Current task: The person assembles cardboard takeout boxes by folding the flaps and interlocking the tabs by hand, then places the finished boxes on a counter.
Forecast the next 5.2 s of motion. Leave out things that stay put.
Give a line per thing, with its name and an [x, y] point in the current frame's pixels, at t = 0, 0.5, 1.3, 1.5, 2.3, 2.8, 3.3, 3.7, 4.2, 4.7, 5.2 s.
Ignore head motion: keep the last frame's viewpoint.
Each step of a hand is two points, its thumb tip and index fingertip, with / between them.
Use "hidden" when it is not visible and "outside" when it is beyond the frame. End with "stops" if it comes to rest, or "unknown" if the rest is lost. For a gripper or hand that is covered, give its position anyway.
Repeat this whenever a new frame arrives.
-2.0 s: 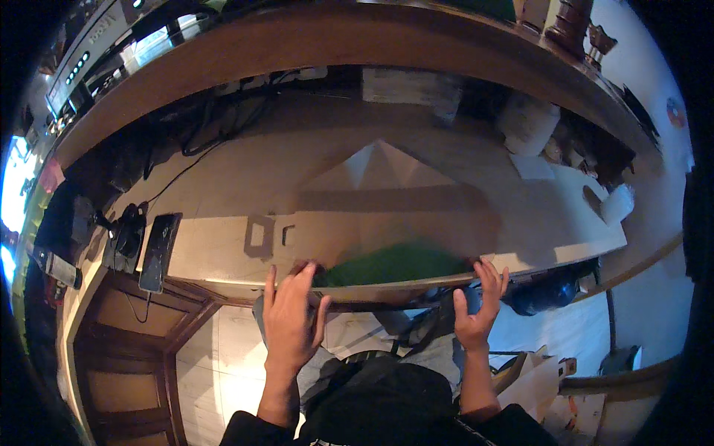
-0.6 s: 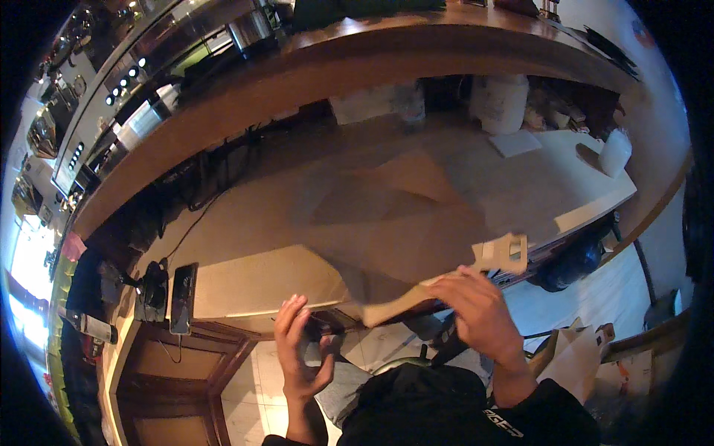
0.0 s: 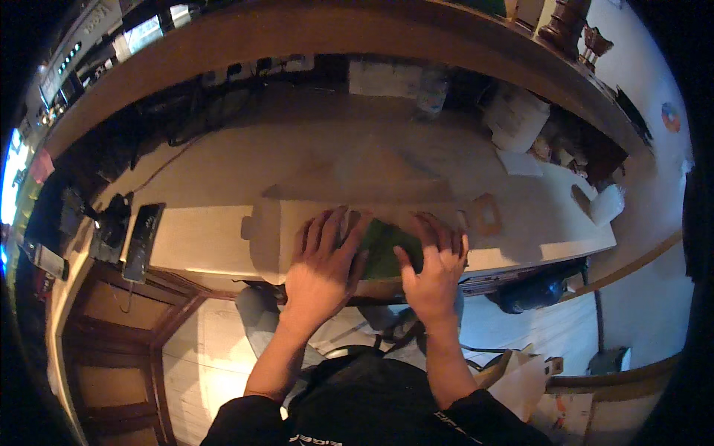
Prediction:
green cardboard takeout box: [368, 217] [375, 224] [372, 221] [363, 224] [367, 218] [347, 188] [330, 176] [342, 165] [348, 159] [344, 162] [338, 168]
left hand: [362, 256]/[361, 223] [355, 257]/[366, 226] [393, 267]/[383, 228] [444, 280]/[432, 240] [366, 288]/[343, 236] [339, 221]/[330, 187] [347, 167]/[344, 155] [341, 182]/[345, 158] [334, 184]/[342, 158] [328, 186]/[337, 161] [327, 192]/[336, 165]
right hand: [397, 253]/[413, 226] [446, 289]/[453, 265] [451, 283]/[453, 261] [453, 280]/[456, 259] [454, 285]/[458, 259] [423, 235]/[434, 203] [352, 185]/[361, 146] [386, 166]/[399, 129] [401, 161]/[412, 123] [406, 156]/[411, 133] [408, 148]/[402, 135]

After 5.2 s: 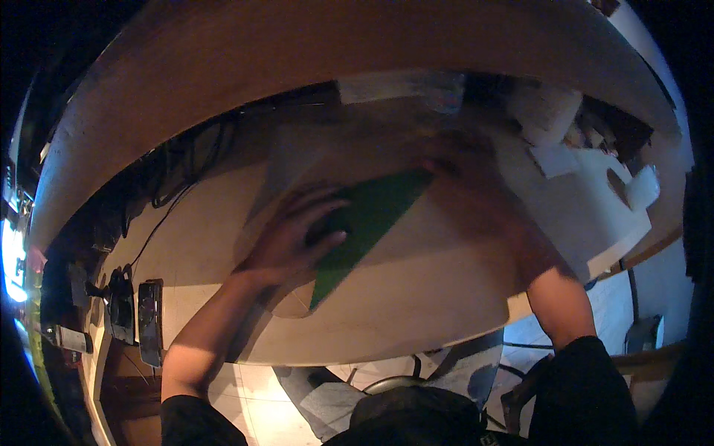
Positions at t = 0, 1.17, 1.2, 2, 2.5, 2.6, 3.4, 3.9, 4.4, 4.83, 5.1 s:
green cardboard takeout box: [348, 206] [352, 206] [354, 207] [356, 206] [355, 228] [351, 227] [377, 232] [386, 205] [372, 177] [373, 179] [352, 166]
left hand: [340, 241]/[345, 204] [348, 237]/[356, 203] [348, 238]/[357, 203] [344, 247]/[353, 212] [351, 232]/[360, 209] [351, 229]/[360, 207] [304, 212]/[296, 147] [302, 213]/[299, 167] [326, 225]/[307, 159] [324, 222]/[312, 167] [303, 189]/[301, 155]
right hand: [431, 165]/[420, 148] [406, 190]/[410, 154] [404, 193]/[406, 156] [445, 176]/[442, 142] [372, 247]/[367, 163] [365, 257]/[354, 174] [416, 180]/[421, 165] [432, 193]/[417, 144] [425, 188]/[416, 146] [429, 187]/[417, 149] [441, 143]/[422, 132]

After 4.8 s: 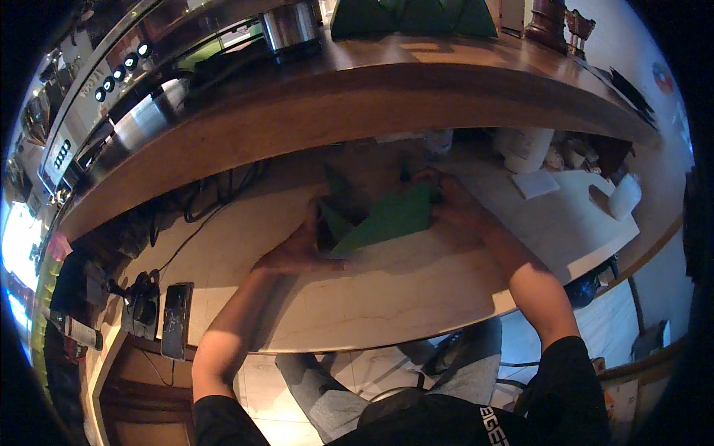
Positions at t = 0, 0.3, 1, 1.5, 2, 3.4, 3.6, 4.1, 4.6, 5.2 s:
green cardboard takeout box: [377, 206] [361, 196] [357, 217] [351, 215] [343, 206] [362, 202] [368, 202] [369, 198] [380, 202] [386, 218]
left hand: [338, 239]/[328, 196] [322, 213]/[320, 187] [307, 206]/[290, 193] [273, 255]/[285, 218] [275, 210]/[267, 195] [330, 244]/[321, 198] [331, 254]/[319, 196] [333, 206]/[323, 199] [336, 184]/[329, 175] [356, 187]/[339, 172]
right hand: [422, 213]/[412, 182] [430, 176]/[416, 168] [422, 169]/[420, 160] [421, 196]/[413, 183] [413, 209]/[411, 198] [413, 226]/[401, 193] [414, 220]/[405, 192] [400, 188]/[412, 155] [405, 203]/[414, 145] [407, 211]/[396, 171]

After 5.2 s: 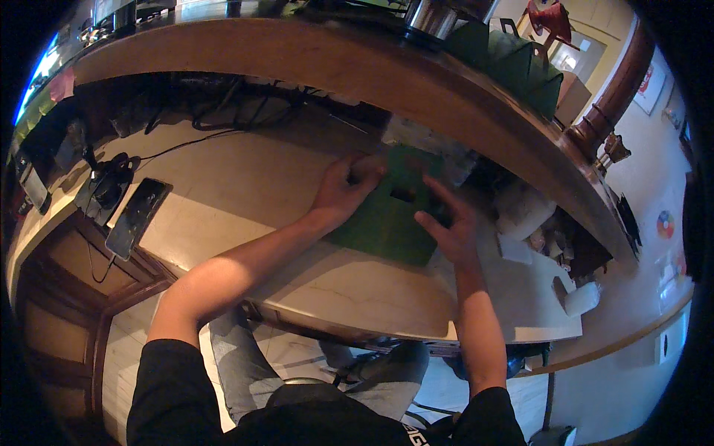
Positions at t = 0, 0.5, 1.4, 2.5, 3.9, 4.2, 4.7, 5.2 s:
left hand: [379, 175]/[367, 155] [383, 171]/[366, 158] [382, 177]/[369, 160] [368, 202]/[372, 179] [366, 215]/[371, 176] [363, 218]/[367, 182] [362, 216]/[373, 178] [362, 196]/[365, 184]
right hand: [412, 217]/[421, 179] [419, 209]/[418, 192] [423, 194]/[416, 185] [401, 217]/[412, 195] [392, 227]/[412, 190] [393, 230]/[411, 195] [394, 230]/[410, 198] [402, 232]/[405, 204]

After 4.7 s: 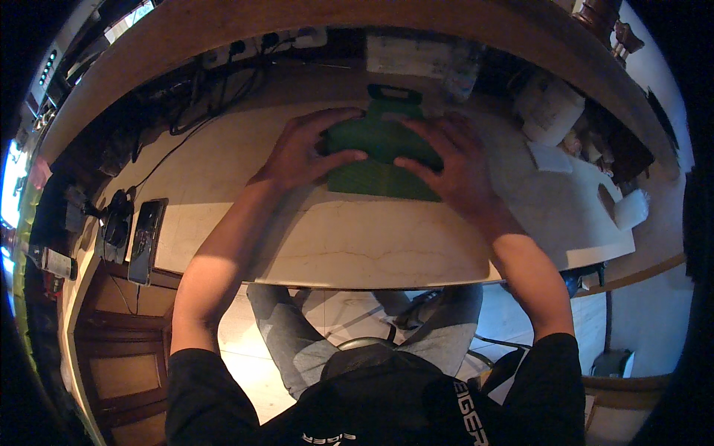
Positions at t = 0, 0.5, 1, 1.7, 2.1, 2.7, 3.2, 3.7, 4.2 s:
green cardboard takeout box: [384, 151] [383, 150] [401, 145] [404, 170] [400, 160] hidden outside outside outside
left hand: [360, 159]/[359, 114] [352, 137]/[353, 122] [370, 169]/[375, 132] [351, 125]/[354, 99] [360, 134]/[362, 116] [389, 199]/[399, 140] [392, 192]/[399, 143] [382, 179]/[384, 137] [378, 229]/[400, 182]
right hand: [400, 164]/[406, 124] [410, 164]/[403, 132] [427, 143]/[449, 95] [439, 188]/[419, 134] [421, 199]/[442, 145] unknown

